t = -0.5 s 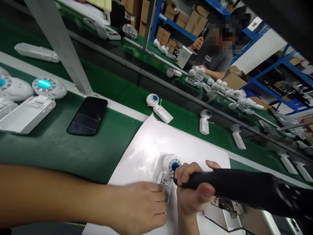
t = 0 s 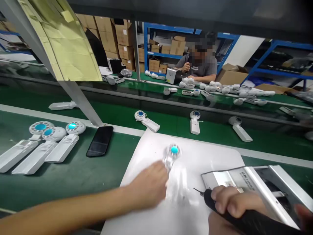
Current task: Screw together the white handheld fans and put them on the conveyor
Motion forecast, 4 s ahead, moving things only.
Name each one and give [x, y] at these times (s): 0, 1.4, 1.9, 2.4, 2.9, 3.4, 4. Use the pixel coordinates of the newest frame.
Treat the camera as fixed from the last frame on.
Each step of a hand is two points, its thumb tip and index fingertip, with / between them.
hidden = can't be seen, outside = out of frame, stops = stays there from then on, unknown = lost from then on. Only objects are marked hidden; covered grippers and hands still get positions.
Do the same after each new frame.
black electric screwdriver: [249, 219] hidden hidden [252, 212] [209, 172] [253, 210] [230, 194]
white fan with blue center: [170, 159] [141, 114] stops
white fan with blue center: [195, 122] [195, 122] [180, 124] [184, 182] [181, 183] [184, 184] [183, 185]
left hand: [166, 188]/[164, 181] [259, 167]/[259, 160] [183, 137]/[179, 137] outside outside outside outside

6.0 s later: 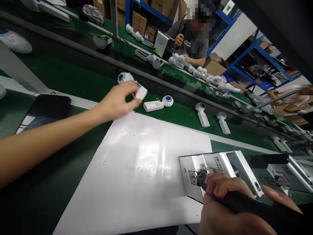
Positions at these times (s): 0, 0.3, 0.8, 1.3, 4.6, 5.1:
black electric screwdriver: [249, 204] [223, 205] [193, 170] [204, 166] [270, 206] [232, 186]
white fan with blue center: [132, 85] [157, 150] [159, 167] [158, 164] [70, 77] [70, 77]
white fan with blue center: [202, 114] [202, 114] [202, 114] [202, 114] [165, 101] [155, 148]
all-white handheld fan: [223, 122] [223, 122] [223, 122] [223, 122] [174, 105] [168, 156]
left hand: [142, 102]/[140, 102] [155, 196]/[157, 193] [156, 218]/[155, 212] [155, 219]/[155, 210] [173, 119]/[170, 115] [156, 179]/[155, 178]
right hand: [271, 231]/[218, 184] [246, 209]/[228, 217] [206, 183]/[194, 150] [183, 176]/[184, 152] outside/[279, 184] unknown

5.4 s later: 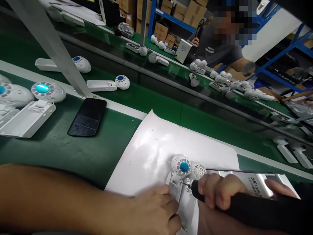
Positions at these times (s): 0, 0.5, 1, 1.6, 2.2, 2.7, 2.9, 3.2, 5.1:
black electric screwdriver: [267, 204] [224, 176] [250, 201] outside [266, 191] outside [302, 234] [252, 207] [266, 215]
left hand: [175, 227]/[169, 222] [176, 226]/[171, 220] [176, 233]/[173, 221] [176, 230]/[177, 222] [174, 227]/[176, 221] [176, 227]/[174, 223] [176, 228]/[174, 222] [177, 229]/[173, 222] [166, 234]/[175, 224]

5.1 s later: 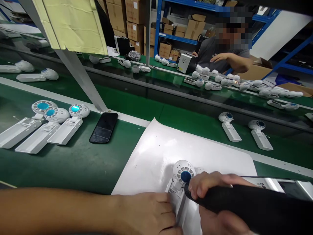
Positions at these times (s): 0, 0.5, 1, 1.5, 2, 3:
black electric screwdriver: [245, 206] outside outside [284, 232] [260, 216] [246, 199]
white fan with blue center: [179, 184] [173, 122] [66, 78] stops
all-white handheld fan: [191, 215] [191, 215] [191, 215] [189, 194] [191, 194] [186, 192]
left hand: outside/[179, 230] [163, 140]/[173, 131] [187, 154]/[186, 153] outside outside outside

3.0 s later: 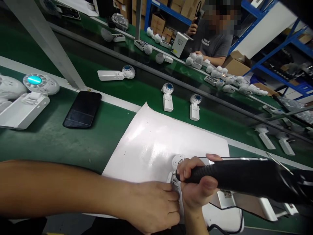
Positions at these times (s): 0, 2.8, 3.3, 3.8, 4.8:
black electric screwdriver: [237, 176] hidden hidden outside [241, 172]
all-white handheld fan: [175, 173] [210, 92] stops
white fan with blue center: [168, 97] [115, 67] [141, 67] [194, 146] [171, 163]
white fan with blue center: [195, 106] [195, 106] [154, 66] [188, 151] [180, 185]
left hand: [167, 229]/[170, 217] [129, 95]/[130, 90] [147, 68]/[144, 69] [174, 169]/[177, 172] [173, 207]/[167, 203]

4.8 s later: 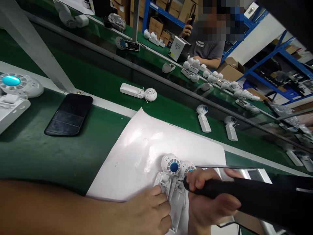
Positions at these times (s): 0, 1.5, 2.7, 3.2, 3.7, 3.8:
black electric screwdriver: [245, 194] [205, 194] hidden [224, 201] [219, 191] [218, 188]
white fan with blue center: [167, 175] [160, 179] [162, 183] [161, 181] stops
left hand: [169, 226]/[163, 222] outside/[158, 231] outside/[157, 230] outside/[158, 230] stops
right hand: [247, 208]/[229, 172] [221, 228]/[206, 167] unknown

